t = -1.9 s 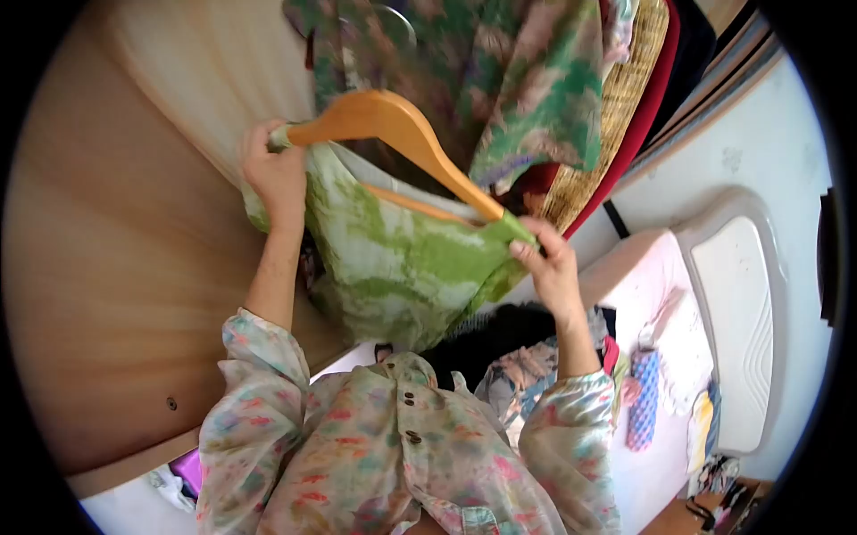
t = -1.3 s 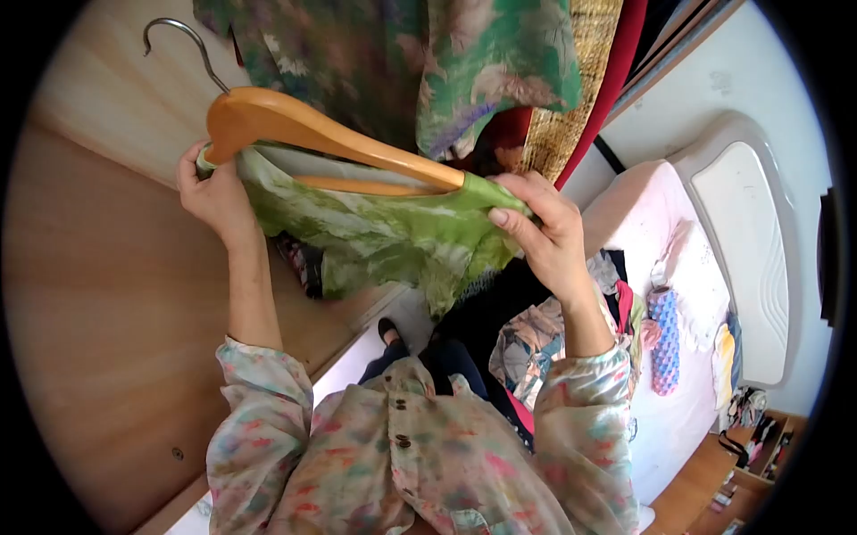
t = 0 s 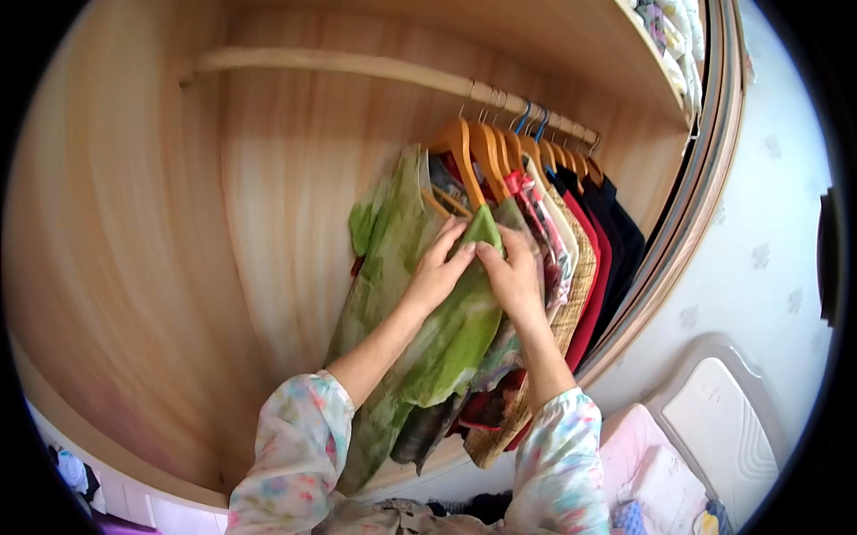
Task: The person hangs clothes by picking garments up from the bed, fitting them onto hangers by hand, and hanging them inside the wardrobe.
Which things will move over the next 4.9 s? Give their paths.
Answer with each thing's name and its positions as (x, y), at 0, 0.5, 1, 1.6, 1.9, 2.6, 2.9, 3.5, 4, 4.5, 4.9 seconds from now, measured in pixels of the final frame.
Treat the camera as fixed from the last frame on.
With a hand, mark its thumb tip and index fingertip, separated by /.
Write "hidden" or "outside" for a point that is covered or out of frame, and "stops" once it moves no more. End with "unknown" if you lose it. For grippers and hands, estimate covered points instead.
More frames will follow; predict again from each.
green tie-dye dress on wooden hanger: (415, 314) (449, 301) (492, 333) stops
peach and teal patterned garment on blue hanger: (504, 524) (504, 524) (504, 524) (504, 524) outside outside (622, 534) outside (510, 395) (415, 249) (425, 271)
left hand: (470, 242)/(464, 222) (482, 324)/(472, 312) (496, 419)/(491, 415) (505, 481)/(504, 477) (503, 491)/(500, 486) (513, 500)/(511, 498) (507, 491)/(507, 483) (497, 450)/(505, 444) (429, 401)/(404, 358) (428, 317)/(420, 303) (422, 326)/(422, 314)

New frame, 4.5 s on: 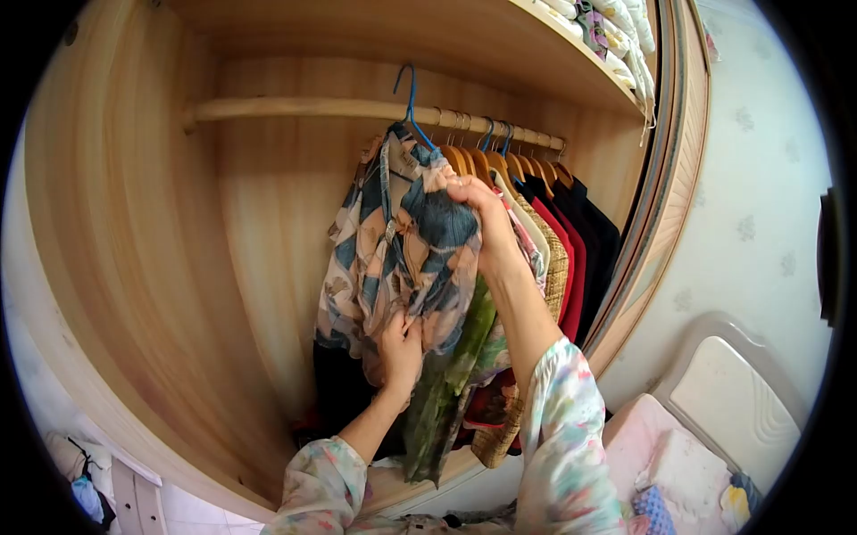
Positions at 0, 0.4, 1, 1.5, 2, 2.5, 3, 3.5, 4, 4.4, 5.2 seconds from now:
peach and teal patterned garment on blue hanger: (399, 261) (412, 281) (428, 293) (425, 303) stops
navy, pink and gray top on blue hanger: (607, 505) (607, 505) (607, 505) (607, 505) outside outside (553, 518) (472, 470) (465, 426) (478, 422) (493, 422)
left hand: (418, 321)/(410, 310) (416, 332)/(415, 322) (436, 322)/(440, 320) (459, 424)/(453, 417) (498, 453)/(493, 448) (516, 466)/(513, 463) (578, 461)/(573, 453) (505, 410)/(498, 402) (481, 362)/(471, 355) (483, 369)/(479, 361) (465, 358)/(466, 349)
right hand: (455, 189)/(452, 187) (448, 212)/(442, 215) (516, 366)/(522, 355) outside outside outside (632, 524)/(636, 520) (575, 427)/(578, 415) (593, 371)/(593, 362) (583, 374)/(580, 359) (640, 346)/(639, 342)

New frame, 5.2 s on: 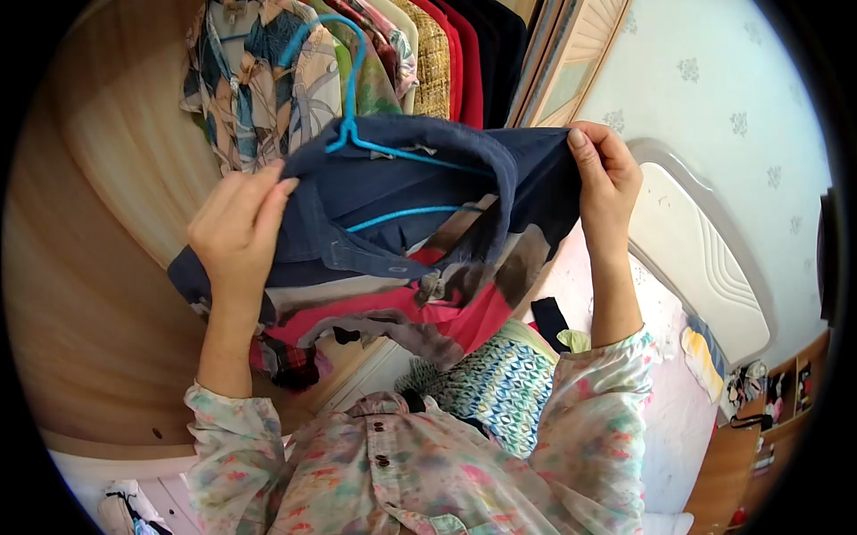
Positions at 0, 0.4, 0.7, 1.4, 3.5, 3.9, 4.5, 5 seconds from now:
navy, pink and gray top on blue hanger: (395, 261) (382, 254) (381, 236) (359, 274) (251, 168) (288, 229) stops
blue-green geometric dress on wooden hanger: (489, 388) (489, 388) (489, 388) (489, 388) (489, 388) (489, 388) (521, 405) (547, 384)
left hand: (284, 183)/(278, 167) (269, 174)/(258, 168) (223, 136)/(211, 131) (239, 179)/(236, 174) (301, 225)/(293, 211) (402, 326)/(396, 312) (436, 334)/(435, 325) (445, 338)/(445, 328)
right hand: (573, 133)/(570, 129) (531, 182)/(554, 133) (572, 161)/(575, 133) (506, 212)/(508, 205) (335, 224)/(340, 203) (554, 469)/(556, 469) (567, 467)/(565, 475) (609, 434)/(614, 436)

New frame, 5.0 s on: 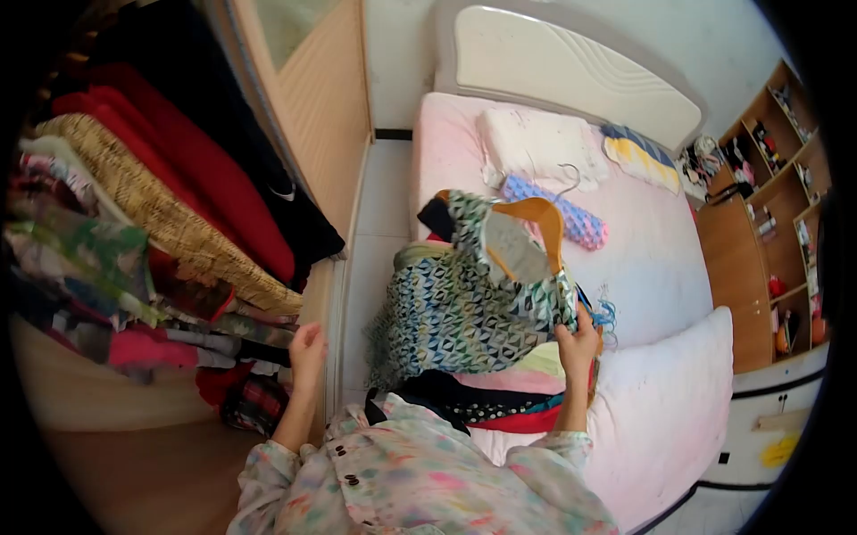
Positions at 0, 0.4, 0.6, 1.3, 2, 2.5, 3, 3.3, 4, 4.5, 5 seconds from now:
blue-green geometric dress on wooden hanger: (462, 305) (380, 385) (327, 408) (91, 426) (68, 402) (99, 367) (162, 370) stops
pale green ombre dress on blue hanger: (536, 361) (536, 361) (536, 361) (536, 361) (536, 361) (536, 361) (536, 361) (496, 305) (478, 297) (474, 283) (251, 370)
left hand: (322, 332)/(319, 321) (264, 361)/(248, 343) (186, 390)/(164, 380) unknown
right hand: (563, 326)/(572, 324) (470, 386)/(470, 371) (392, 410)/(381, 388) unknown

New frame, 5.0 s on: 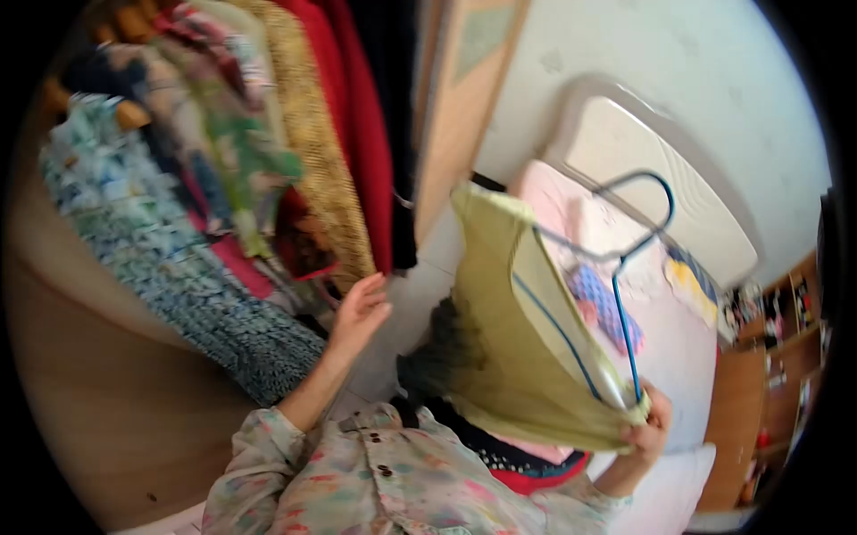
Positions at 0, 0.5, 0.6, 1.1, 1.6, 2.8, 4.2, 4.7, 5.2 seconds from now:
pale green ombre dress on blue hanger: (516, 348) (321, 411) (261, 411) (151, 290) (125, 270) (159, 263) stops
pink dress on blue hanger: (536, 448) (536, 448) (536, 448) (536, 448) (536, 448) (536, 448) (537, 356) (497, 370) (432, 365)
left hand: (388, 310)/(378, 275) (210, 298)/(224, 277) (130, 291)/(145, 268) (215, 355)/(196, 336) (132, 308)/(126, 302) (309, 341)/(303, 341) (377, 343)/(373, 338) (392, 316)/(353, 276) (318, 301)/(322, 290)
right hand: (626, 436)/(625, 410) (527, 519)/(490, 489) (499, 532)/(466, 495) unknown

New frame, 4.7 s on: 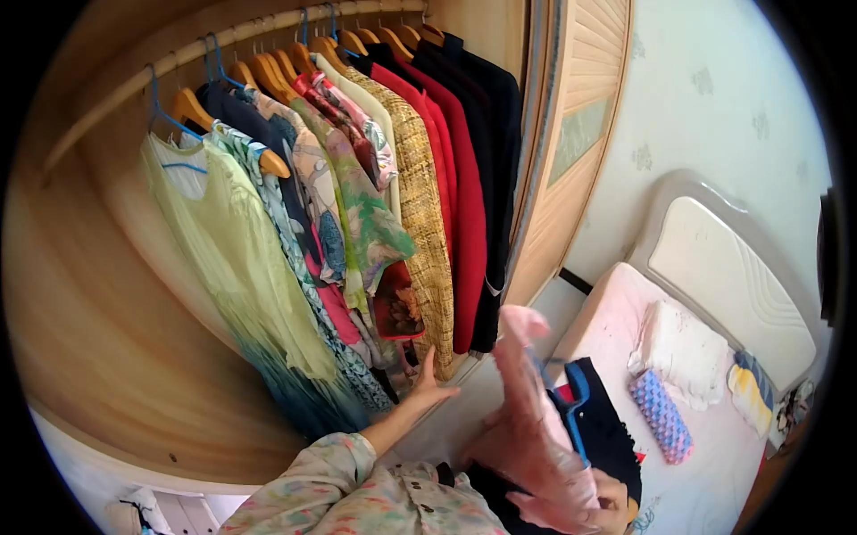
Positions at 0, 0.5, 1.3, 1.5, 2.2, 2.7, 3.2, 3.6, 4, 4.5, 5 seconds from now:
pink dress on blue hanger: (536, 448) (493, 431) (367, 306) (315, 264) (251, 254) (253, 309) (261, 344) stops
black coat on wooden hanger: (596, 435) (596, 435) (596, 435) (596, 435) (596, 435) (596, 435) (596, 435) (557, 484) (563, 482) (562, 475) (578, 467)
left hand: (459, 388)/(433, 346) (399, 358)/(404, 351) (268, 381)/(273, 376) (198, 345)/(198, 334) (141, 228)/(145, 227) (160, 162)/(162, 143) (218, 162)/(221, 155) (268, 176)/(254, 164) (356, 196)/(327, 167) (452, 294)/(453, 269) (462, 341)/(473, 322)
right hand: (585, 516)/(571, 497) (599, 496)/(569, 471) (367, 415)/(272, 260) (146, 244)/(156, 170) (139, 191)/(139, 196) (150, 203)/(154, 197) (393, 395)/(392, 382) outside outside (592, 525)/(597, 531) (611, 512)/(621, 505)

